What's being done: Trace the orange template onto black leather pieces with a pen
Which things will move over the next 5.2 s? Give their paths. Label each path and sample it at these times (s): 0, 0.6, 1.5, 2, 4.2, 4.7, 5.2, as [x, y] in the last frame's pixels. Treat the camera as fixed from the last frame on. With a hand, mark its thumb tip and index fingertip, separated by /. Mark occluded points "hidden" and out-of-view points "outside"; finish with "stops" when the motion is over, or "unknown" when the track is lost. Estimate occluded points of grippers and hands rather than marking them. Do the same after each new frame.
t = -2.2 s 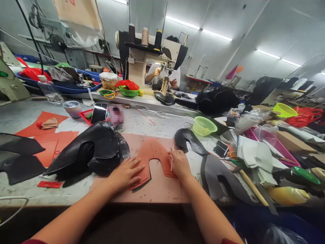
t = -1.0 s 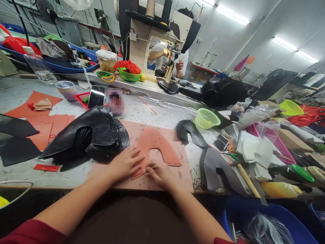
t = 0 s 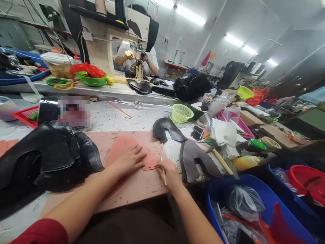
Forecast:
orange U-shaped template: [128, 144] [126, 144] [126, 143] [125, 143] hidden hidden [154, 119]
thin white pen: [163, 169] [178, 158] hidden hidden hidden hidden hidden
black leather piece: hidden hidden hidden hidden [39, 164] [59, 160] [127, 159]
left hand: [143, 163]/[146, 155] [143, 163]/[145, 154] [143, 164]/[145, 154] [143, 163]/[145, 155] [7, 181]/[1, 173] [36, 190]/[46, 146] [111, 165]/[115, 148]
right hand: [158, 167]/[155, 166] [169, 155]/[163, 157] [154, 161]/[153, 166] [151, 163]/[150, 166] unknown

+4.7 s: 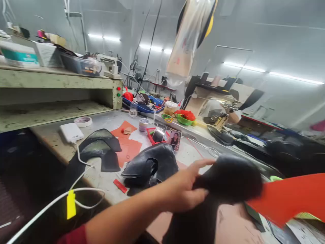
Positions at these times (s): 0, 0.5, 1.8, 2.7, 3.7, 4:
orange U-shaped template: hidden [291, 186] [223, 194] [218, 194] [216, 185] [216, 185]
black leather piece: [226, 182] [218, 204] hidden hidden hidden hidden
left hand: [203, 193]/[209, 163] [201, 198]/[204, 182] [201, 221]/[206, 215] [202, 223]/[207, 217] [236, 230]/[236, 219] [236, 231]/[236, 220]

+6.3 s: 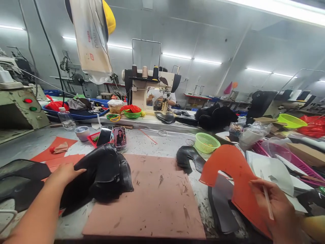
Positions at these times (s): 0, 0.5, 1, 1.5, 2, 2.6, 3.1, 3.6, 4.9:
orange U-shaped template: [230, 161] [233, 161] [205, 145] [156, 169] [158, 170] [159, 170] [158, 171] [158, 165] [157, 164]
thin white pen: [267, 197] [275, 206] [239, 197] [173, 176] [190, 193] hidden hidden [191, 196] hidden
black leather piece: hidden [100, 156] [157, 172] [166, 186] hidden hidden hidden hidden hidden
right hand: [248, 182]/[253, 184] [256, 191]/[259, 191] [220, 174]/[221, 174] [171, 172]/[169, 172] [184, 187]/[181, 185] [168, 191]/[165, 195] [151, 205]/[150, 211] [187, 196]/[183, 194] [183, 173]/[181, 175]

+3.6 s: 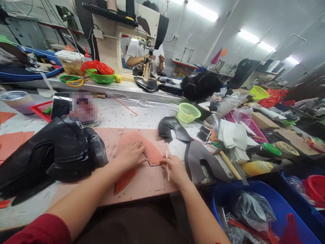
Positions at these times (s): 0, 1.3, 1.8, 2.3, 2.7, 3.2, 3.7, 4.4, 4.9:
orange U-shaped template: [134, 140] [133, 139] [161, 110] [178, 117] [204, 119] [139, 124] [131, 147] stops
thin white pen: [167, 164] hidden hidden hidden [225, 147] [161, 140] [151, 151] [144, 166] hidden
black leather piece: hidden hidden hidden hidden [47, 137] [135, 152] hidden hidden hidden
right hand: [163, 165]/[159, 163] [161, 146]/[159, 147] [172, 120]/[173, 119] [185, 124]/[185, 124] [213, 139]/[213, 139] [154, 139]/[154, 138] [147, 154]/[145, 151] [138, 166]/[134, 167] [118, 184]/[116, 187]

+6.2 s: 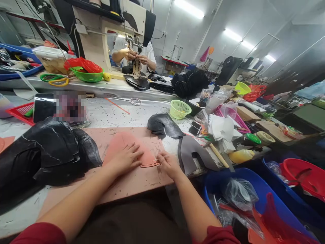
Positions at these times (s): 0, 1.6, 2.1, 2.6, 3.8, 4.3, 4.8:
orange U-shaped template: [126, 141] [164, 116] [194, 113] [164, 106] [122, 148] stops
thin white pen: hidden hidden [212, 136] [191, 137] [150, 159] [132, 166] hidden
black leather piece: hidden [33, 154] outside [119, 149] hidden hidden hidden
left hand: [140, 162]/[142, 154] outside outside [111, 154]/[110, 140] [113, 180]/[117, 166] stops
right hand: [158, 155]/[155, 160] [171, 122]/[172, 122] [203, 132]/[204, 132] [180, 129]/[180, 127] [145, 158]/[142, 156] [128, 168]/[122, 169] [110, 183]/[109, 188]

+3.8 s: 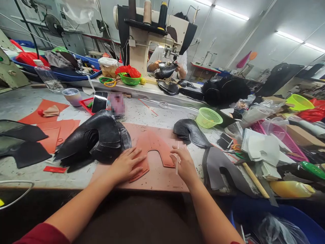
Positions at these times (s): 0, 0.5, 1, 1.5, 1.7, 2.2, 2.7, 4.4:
orange U-shaped template: [152, 142] [151, 142] [151, 142] [152, 140] [152, 141] [152, 138] [152, 138] [190, 120]
thin white pen: [177, 158] [162, 159] hidden hidden hidden [181, 169] [186, 165] hidden
left hand: [141, 168]/[145, 157] [142, 169]/[145, 158] [141, 168]/[145, 158] [142, 166]/[146, 156] [145, 166]/[145, 158] [161, 157]/[162, 149] [163, 160]/[166, 152] [70, 130]/[71, 132]
right hand: [172, 155]/[170, 153] [158, 160]/[152, 160] [141, 169]/[139, 173] [160, 165]/[157, 169] [144, 167]/[143, 170] [178, 167]/[174, 165] [183, 160]/[177, 159] [199, 127]/[199, 127]

